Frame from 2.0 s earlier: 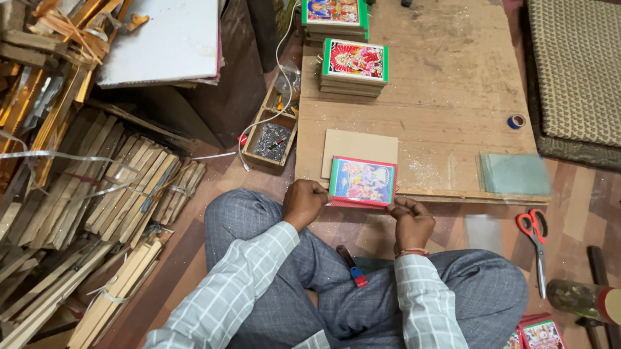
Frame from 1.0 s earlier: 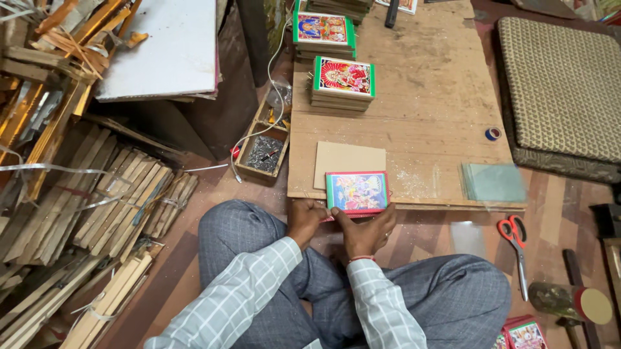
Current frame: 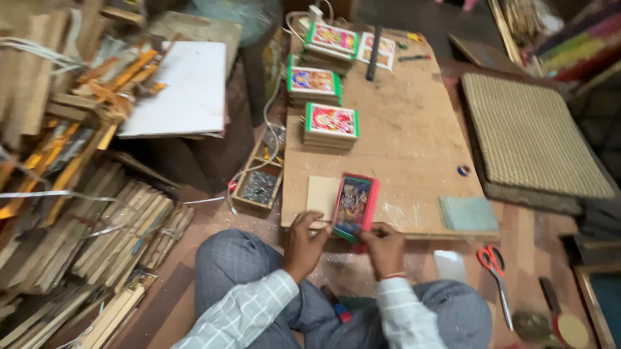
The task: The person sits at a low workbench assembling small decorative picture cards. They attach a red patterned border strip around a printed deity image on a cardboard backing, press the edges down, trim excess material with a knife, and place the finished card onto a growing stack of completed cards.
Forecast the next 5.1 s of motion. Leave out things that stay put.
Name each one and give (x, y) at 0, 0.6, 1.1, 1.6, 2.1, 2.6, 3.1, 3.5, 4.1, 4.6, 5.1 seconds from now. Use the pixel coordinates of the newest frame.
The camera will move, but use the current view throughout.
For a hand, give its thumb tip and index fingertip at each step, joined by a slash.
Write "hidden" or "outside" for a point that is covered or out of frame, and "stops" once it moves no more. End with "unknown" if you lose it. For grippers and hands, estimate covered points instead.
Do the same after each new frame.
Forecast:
red-bordered blue deity card: (354, 207) (347, 207) (347, 209) (337, 203) (341, 204) (333, 201) (324, 199) (322, 200) (342, 203) (352, 216) (346, 217)
red tape roll: (360, 248) (370, 237) (379, 227) (383, 219) (380, 216) (378, 214) (376, 211) (372, 223) (365, 239) (360, 254) (349, 255)
left hand: (328, 229)/(321, 217) (327, 196)/(325, 195) (329, 193)/(326, 198) (329, 189)/(325, 196) (336, 206)/(339, 196) (318, 193)/(321, 188) (367, 211)/(372, 205) (364, 212)/(368, 205) (313, 194)/(316, 191) (343, 225)/(340, 210) (349, 273)/(346, 259)
right hand: (362, 232)/(364, 229) (367, 215)/(369, 209) (375, 209)/(376, 211) (353, 216)/(348, 198) (349, 206)/(345, 199) (352, 204)/(350, 191) (381, 214)/(381, 206) (377, 208)/(377, 203) (372, 199)/(375, 189) (367, 227)/(365, 231) (360, 232)/(360, 236)

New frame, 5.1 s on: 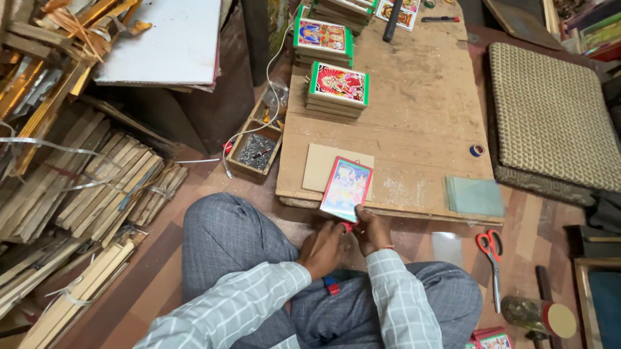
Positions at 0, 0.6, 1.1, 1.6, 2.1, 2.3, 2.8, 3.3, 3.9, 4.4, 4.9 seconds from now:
red tape roll: (345, 228) (305, 213) hidden hidden hidden hidden hidden hidden hidden hidden hidden
knife with red and blue handle: (331, 284) (331, 284) (331, 284) (331, 284) (331, 284) (331, 284) (331, 284) (331, 284) (340, 262) (343, 260) (346, 248)
left hand: (344, 246)/(342, 232) (312, 221)/(308, 223) (317, 219)/(315, 211) (321, 216)/(318, 213) (323, 214)/(319, 214) (322, 215)/(319, 216) (324, 217)/(323, 220) (326, 217)/(323, 221) (328, 217)/(330, 217) stops
right hand: (360, 206)/(360, 210) (356, 206)/(354, 212) (368, 219)/(368, 213) (360, 225)/(363, 221) (359, 224)/(362, 221) (360, 225)/(364, 220) (333, 216)/(366, 210) (375, 213)/(372, 213) (350, 275)/(347, 266) (354, 267)/(351, 250) (349, 265)/(358, 243)

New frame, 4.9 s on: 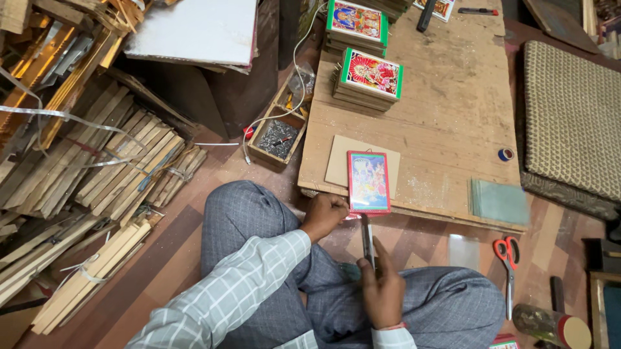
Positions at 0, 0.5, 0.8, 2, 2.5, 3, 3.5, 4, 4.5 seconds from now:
red-bordered blue deity card: (369, 182) (369, 182) (369, 182) (405, 175) (408, 170) (380, 168) (378, 178) (375, 173) (382, 173)
knife with red and blue handle: (369, 246) (359, 242) (356, 239) (362, 279) stops
left hand: (346, 210)/(347, 212) (346, 211)/(347, 210) (347, 211)/(349, 211) (360, 167)/(355, 152) (355, 160)/(349, 145) (371, 156)/(370, 155) (369, 161)/(369, 165) (376, 153)/(372, 160) (378, 164)/(384, 153)
right hand: (364, 262)/(374, 240) (358, 256)/(365, 233) (355, 255)/(362, 232) (416, 202)/(419, 201) (440, 187)/(440, 181) (402, 171)/(400, 167) (399, 177)/(397, 176) (393, 181)/(392, 165) (392, 169)/(394, 160)

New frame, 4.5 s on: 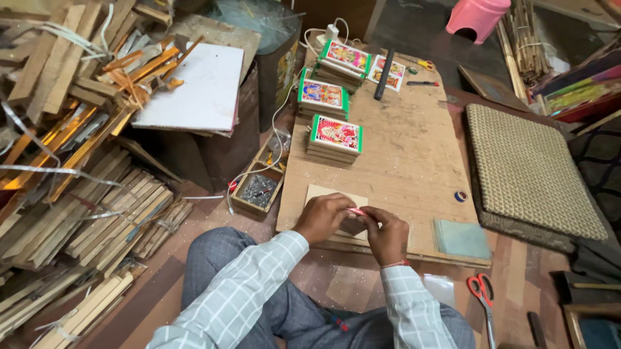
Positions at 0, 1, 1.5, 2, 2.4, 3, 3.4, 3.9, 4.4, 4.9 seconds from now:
red-bordered blue deity card: (353, 219) (349, 221) (357, 250) (356, 265) (357, 249) (364, 238) (369, 246) (367, 249) (366, 271) (358, 276)
left hand: (349, 211)/(353, 201) (343, 223)/(345, 216) (362, 202)/(361, 213) (360, 225)/(358, 236) (334, 241)/(334, 243) (348, 207)/(356, 193) (354, 217)/(362, 204) (352, 222)/(359, 210) (349, 222)/(372, 230) (345, 222)/(362, 237)
right hand: (363, 216)/(364, 208) (375, 213)/(375, 207) (398, 221)/(386, 218) (394, 241)/(380, 239) (396, 243)/(382, 241) (359, 291)/(398, 258) (388, 283)/(398, 266) (362, 287)/(396, 270) (410, 263)/(390, 258) (380, 279)/(382, 251)

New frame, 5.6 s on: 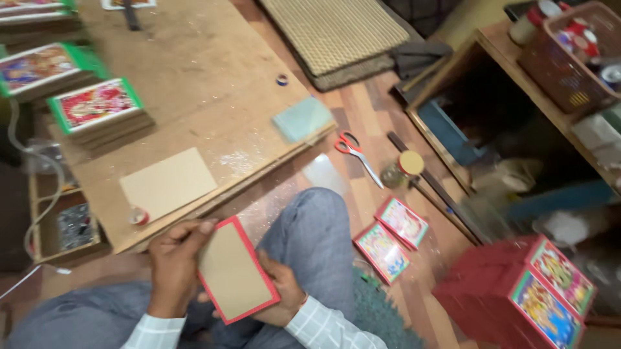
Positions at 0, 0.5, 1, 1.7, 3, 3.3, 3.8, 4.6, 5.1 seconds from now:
red-bordered blue deity card: (236, 270) (261, 277) (272, 259) (272, 285) (395, 219) (397, 219) (409, 227) (400, 221) (404, 225)
left hand: (206, 225)/(210, 222) (246, 233)/(247, 224) (234, 229)/(269, 218) (274, 275)/(282, 259) (219, 260)/(228, 253) (214, 262)/(223, 255) (204, 267)/(210, 261) (208, 265)/(217, 263) (204, 266)/(211, 264)
right hand: (262, 251)/(219, 256) (289, 271)/(240, 265) (269, 272)/(279, 231) (295, 314)/(288, 257) (392, 241)/(409, 203) (396, 239)/(411, 205) (422, 233)/(446, 225) (401, 236)/(419, 212) (405, 237)/(420, 226)

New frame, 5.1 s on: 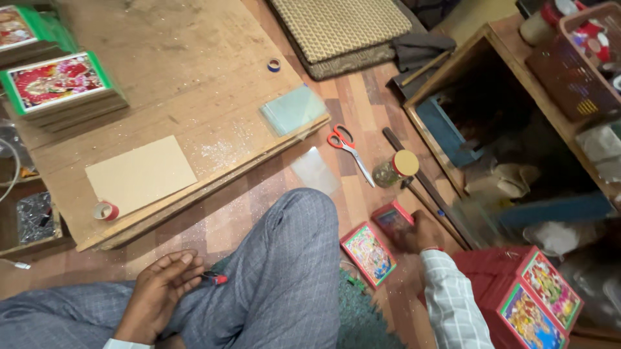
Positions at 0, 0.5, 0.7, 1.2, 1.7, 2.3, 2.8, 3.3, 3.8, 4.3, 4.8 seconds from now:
green-edged red deity card: (55, 83) (55, 83) (55, 83) (55, 83) (55, 83) (55, 83) (77, 85) (187, 174) (154, 176) stops
clear rectangular cover sheet: (294, 111) (294, 111) (294, 111) (294, 111) (294, 111) (294, 111) (294, 111) (294, 111) (293, 113) (218, 131) (168, 160)
left hand: (184, 259)/(191, 256) (185, 259)/(193, 258) (187, 258)/(195, 256) (181, 264)/(187, 263) (190, 259)/(195, 255) (107, 148)/(73, 116) (73, 108)/(67, 84) (192, 203)/(177, 165) (204, 144)/(181, 117) (197, 128)/(218, 109) (143, 153)/(169, 133)
right hand: (395, 235)/(411, 225) (390, 224)/(406, 214) (402, 223)/(405, 210) (392, 227)/(395, 217) (402, 208)/(413, 198) (214, 151)/(214, 139) (249, 143)/(252, 136) (317, 135)/(325, 144) (292, 124)/(290, 120) (204, 161)/(206, 146) (181, 176)/(177, 154)

